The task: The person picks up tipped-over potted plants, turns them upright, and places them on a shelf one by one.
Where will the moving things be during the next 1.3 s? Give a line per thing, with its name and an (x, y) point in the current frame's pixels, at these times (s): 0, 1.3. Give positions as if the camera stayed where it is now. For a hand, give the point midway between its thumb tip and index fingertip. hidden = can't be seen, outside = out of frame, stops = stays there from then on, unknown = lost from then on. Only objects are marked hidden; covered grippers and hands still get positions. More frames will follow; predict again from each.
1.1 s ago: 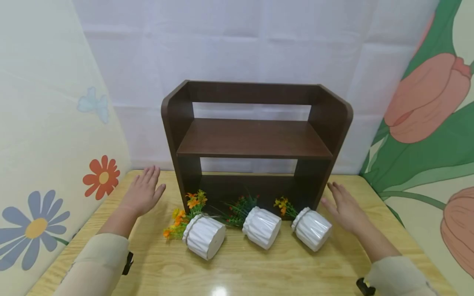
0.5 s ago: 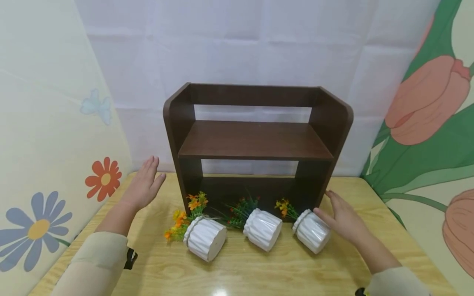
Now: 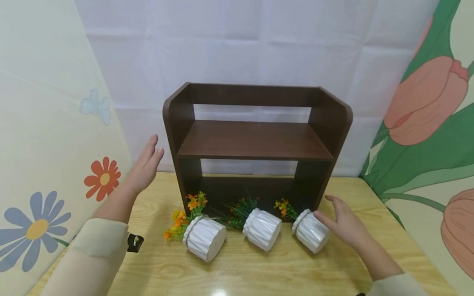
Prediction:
left hand: (151, 141) (163, 90)
right hand: (313, 203) (301, 215)

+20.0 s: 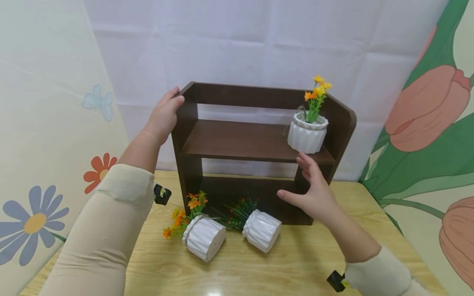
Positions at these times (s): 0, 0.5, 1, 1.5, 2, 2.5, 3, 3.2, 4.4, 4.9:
right hand: (281, 172) (269, 187) (262, 198) (255, 209) (250, 218) (247, 221) (246, 225) (246, 225) (250, 224) (255, 224)

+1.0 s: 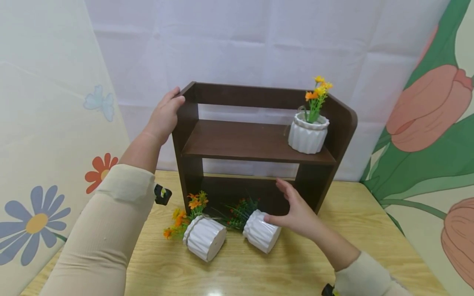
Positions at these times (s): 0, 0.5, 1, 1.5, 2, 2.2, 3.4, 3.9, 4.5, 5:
right hand: (262, 198) (256, 209) (251, 218) (248, 221) (246, 225) (247, 225) (250, 224) (255, 224) (259, 224) (263, 225)

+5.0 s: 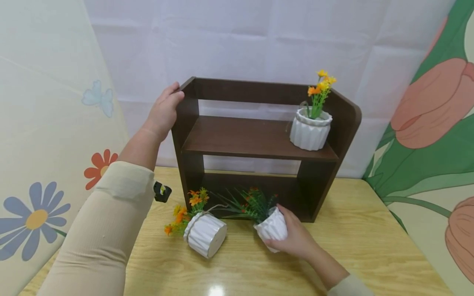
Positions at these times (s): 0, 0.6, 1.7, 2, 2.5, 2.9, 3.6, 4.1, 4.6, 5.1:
white ribbed pot with green leaves and small red flowers: (271, 226) (274, 228) (283, 232) (285, 233) (287, 235) (287, 236) (287, 236) (286, 236) (286, 235) (285, 227)
right hand: (264, 222) (269, 226) (276, 233) (278, 234) (280, 234) (281, 236) (282, 236) (281, 236) (280, 235) (278, 225)

